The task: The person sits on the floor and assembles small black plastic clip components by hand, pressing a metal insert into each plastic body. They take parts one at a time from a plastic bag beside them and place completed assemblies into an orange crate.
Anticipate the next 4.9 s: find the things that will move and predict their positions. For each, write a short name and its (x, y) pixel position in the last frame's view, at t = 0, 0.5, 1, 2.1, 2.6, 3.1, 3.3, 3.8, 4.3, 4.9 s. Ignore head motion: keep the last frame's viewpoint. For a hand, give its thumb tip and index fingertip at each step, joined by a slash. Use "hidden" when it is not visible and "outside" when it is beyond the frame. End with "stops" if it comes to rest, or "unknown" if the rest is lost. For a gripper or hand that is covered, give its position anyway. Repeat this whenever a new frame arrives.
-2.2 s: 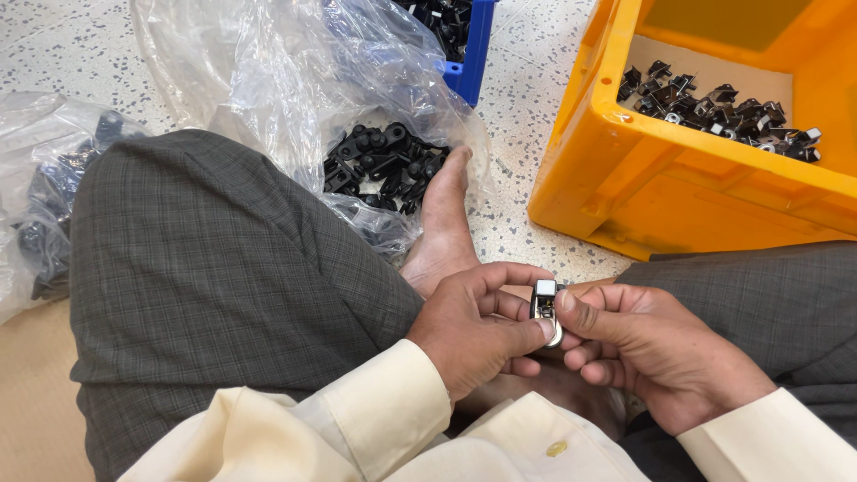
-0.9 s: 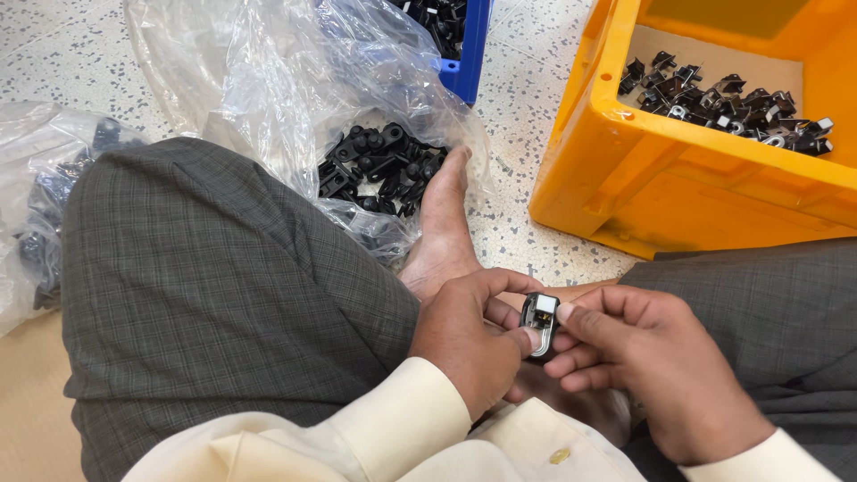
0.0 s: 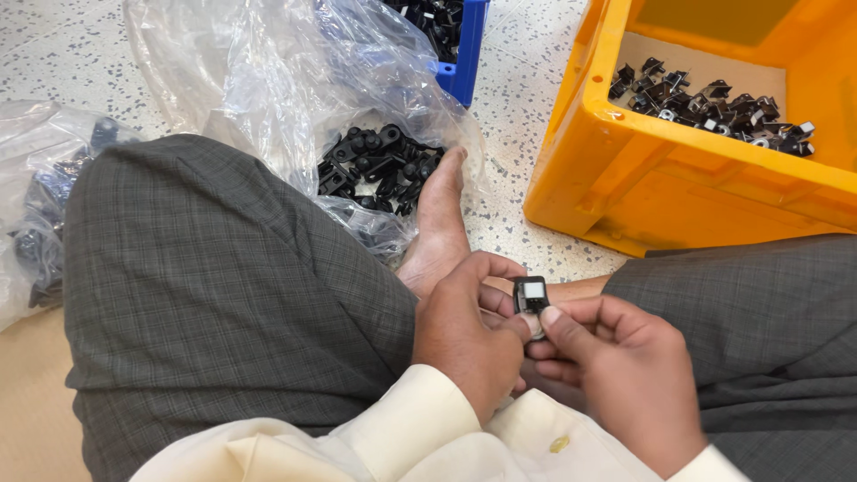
black clip assembly with metal insert: (532, 303) (538, 311) (525, 308) (514, 312) (530, 300) (553, 300) (543, 299) (551, 292) (535, 291) (546, 295)
left hand: (530, 325)/(525, 281) (530, 332)/(531, 287) (522, 326)/(515, 283) (529, 309)/(511, 286) (540, 309)/(536, 288) (533, 301)/(536, 298) (544, 311)/(539, 303) (535, 296)/(537, 298) (537, 299)/(525, 290) (533, 303)/(532, 305)
right hand: (560, 319)/(554, 318) (561, 328)/(552, 330) (548, 331)/(546, 329) (554, 329)/(546, 331) (570, 312)/(560, 310) (571, 309)/(560, 313) (573, 304)/(563, 313) (566, 304)/(558, 315) (557, 315)/(550, 319) (551, 316)/(550, 331)

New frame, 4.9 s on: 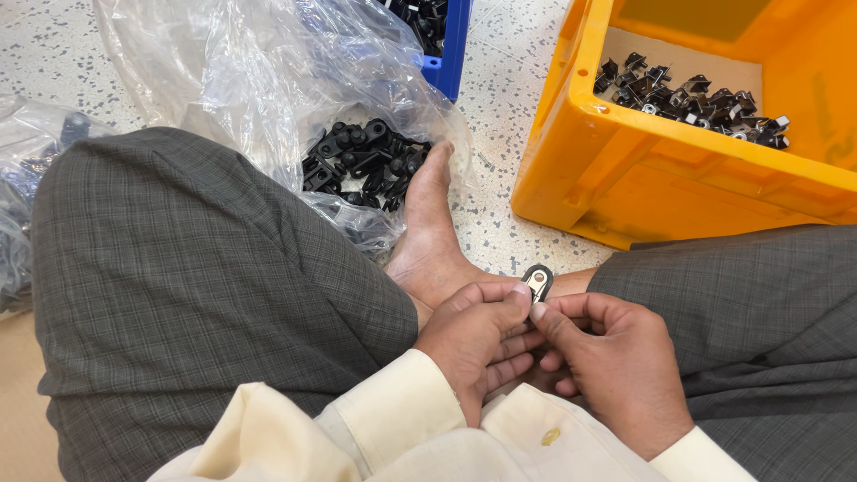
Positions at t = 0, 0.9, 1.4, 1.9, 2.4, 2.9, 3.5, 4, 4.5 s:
black clip assembly with metal insert: (536, 285) (511, 299) (530, 300) (511, 277) hidden hidden hidden hidden hidden
black and silver metal insert: hidden hidden hidden hidden hidden hidden hidden (804, 161) (741, 278)
left hand: (523, 294)/(522, 296) (511, 287)/(511, 309) (507, 282)/(507, 289) (487, 234)/(478, 236) (366, 135)/(369, 107) (367, 185)/(373, 159) (349, 192)/(355, 174) (372, 187)/(364, 174) (383, 161)/(361, 163)
right hand: (542, 307)/(540, 321) (532, 320)/(532, 314) (536, 322)/(535, 298) (544, 304)/(538, 271) (559, 305)/(551, 293) (491, 79)/(418, 95) (475, 112)/(381, 129) (606, 173)/(590, 135) (743, 291)/(727, 253)

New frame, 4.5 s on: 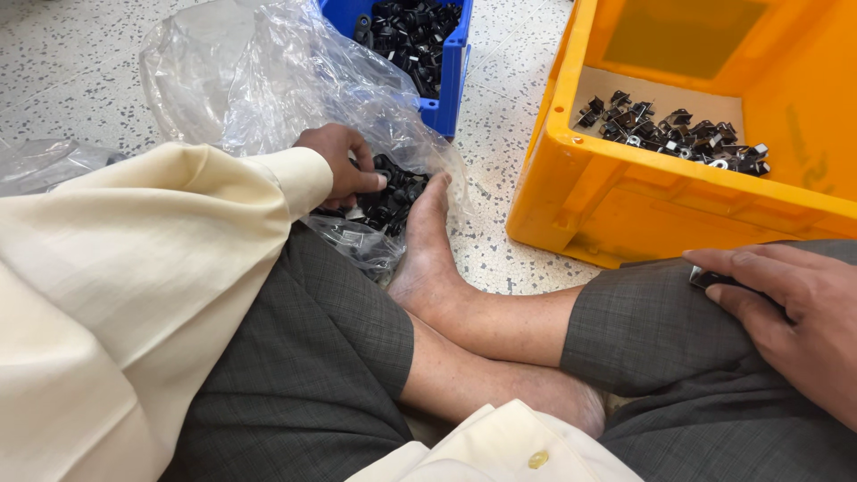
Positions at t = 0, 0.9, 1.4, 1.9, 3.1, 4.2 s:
black oval plastic body: hidden (482, 266) (464, 294) (526, 319) (526, 278) (523, 286)
black and silver metal insert: (707, 278) (648, 297) (610, 280) (542, 294) (535, 278) (519, 284)
left hand: (379, 182)/(359, 184) (473, 255)/(476, 241) (460, 278)/(457, 243) (513, 290)/(511, 297) (523, 292)/(534, 256) (521, 308)/(510, 275)
right hand: (710, 291)/(692, 256) (652, 312)/(651, 281) (607, 297)/(614, 262) (538, 303)/(551, 283) (549, 288)/(543, 279) (545, 295)/(534, 308)

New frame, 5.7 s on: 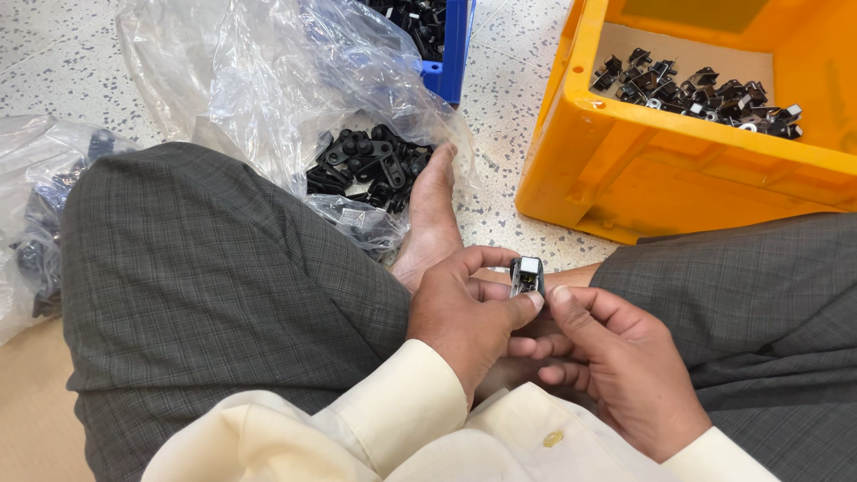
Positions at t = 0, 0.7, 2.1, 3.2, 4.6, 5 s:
black oval plastic body: (528, 281) (527, 299) (539, 292) (554, 283) (546, 296) (539, 305)
black and silver metal insert: (528, 276) (531, 293) (543, 296) (555, 286) (552, 284) (543, 295)
left hand: (534, 304)/(517, 261) (538, 289)/(526, 268) (545, 289)/(530, 281) (551, 286)/(551, 278) (536, 279)/(563, 302) (526, 284)/(560, 316)
right hand: (565, 294)/(537, 304) (563, 302)/(544, 310) (574, 301)/(563, 299) (580, 300)/(574, 279) (564, 293)/(565, 268) (567, 305)/(567, 287)

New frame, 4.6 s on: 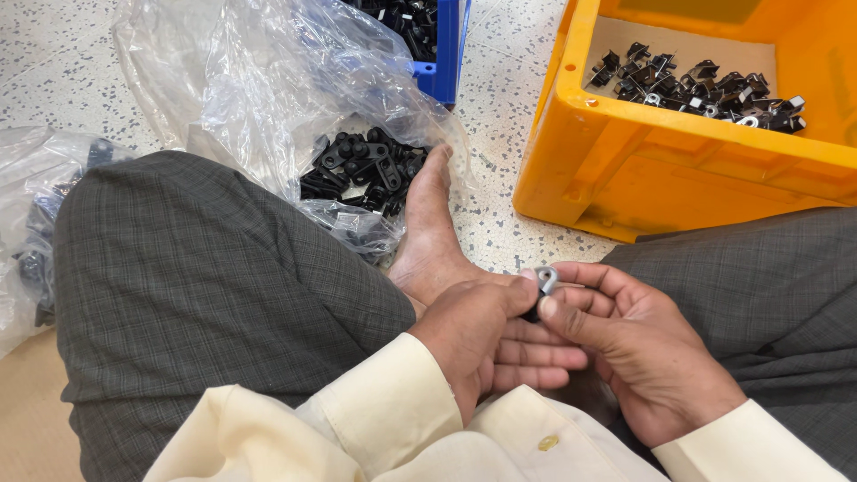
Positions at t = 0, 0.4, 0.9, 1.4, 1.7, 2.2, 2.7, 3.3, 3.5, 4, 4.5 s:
black oval plastic body: (537, 300) (531, 308) (529, 300) (542, 291) (531, 291) (522, 293) (506, 306) (503, 309) (502, 311) (514, 310) (510, 308)
black and silver metal insert: (542, 288) (535, 299) (530, 300) (543, 292) (533, 292) (527, 296) (511, 310) (509, 313) (509, 314) (524, 313) (520, 313)
left hand: (526, 283)/(554, 306) (515, 288)/(551, 320) (514, 305)/(508, 310) (520, 293)/(516, 301) (517, 292)/(509, 298) (522, 292)/(504, 297) (519, 314)/(504, 300) (520, 313)/(494, 305) (521, 314)/(503, 323) (518, 308)/(504, 313) (511, 305)/(499, 300)
right hand: (555, 297)/(557, 270) (558, 309)/(560, 290) (557, 317)/(555, 288) (565, 309)/(565, 286) (563, 306)/(558, 275) (560, 306)/(572, 276) (549, 308)/(546, 309) (539, 294)/(549, 310) (538, 290)/(552, 300) (539, 288)/(545, 314) (545, 299)/(535, 324)

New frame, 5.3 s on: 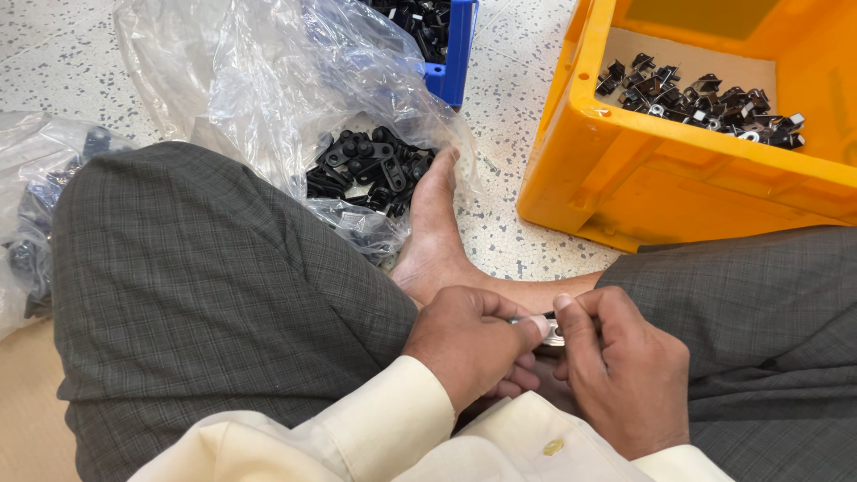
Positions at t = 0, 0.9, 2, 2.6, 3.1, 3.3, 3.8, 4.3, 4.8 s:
black oval plastic body: (541, 327) (534, 298) (546, 294) (548, 302) (554, 300) (560, 296) (555, 287) (551, 286) (546, 288)
black and silver metal insert: (548, 332) (542, 302) (547, 288) (551, 303) (555, 300) (561, 296) (554, 276) (550, 282) (550, 291)
left hand: (541, 326)/(531, 331) (537, 306)/(524, 290) (530, 293)/(534, 305) (548, 323)/(529, 274) (553, 295)/(542, 278) (552, 286)/(546, 283) (512, 265)/(526, 276) (528, 279)/(529, 286) (535, 295)/(526, 284)
right hand: (560, 302)/(569, 322) (576, 309)/(561, 314) (564, 306)/(550, 312) (586, 300)/(567, 291) (581, 295)/(565, 295) (587, 284)/(588, 286) (589, 300)/(576, 278) (583, 295)/(571, 284) (588, 291)/(575, 283)

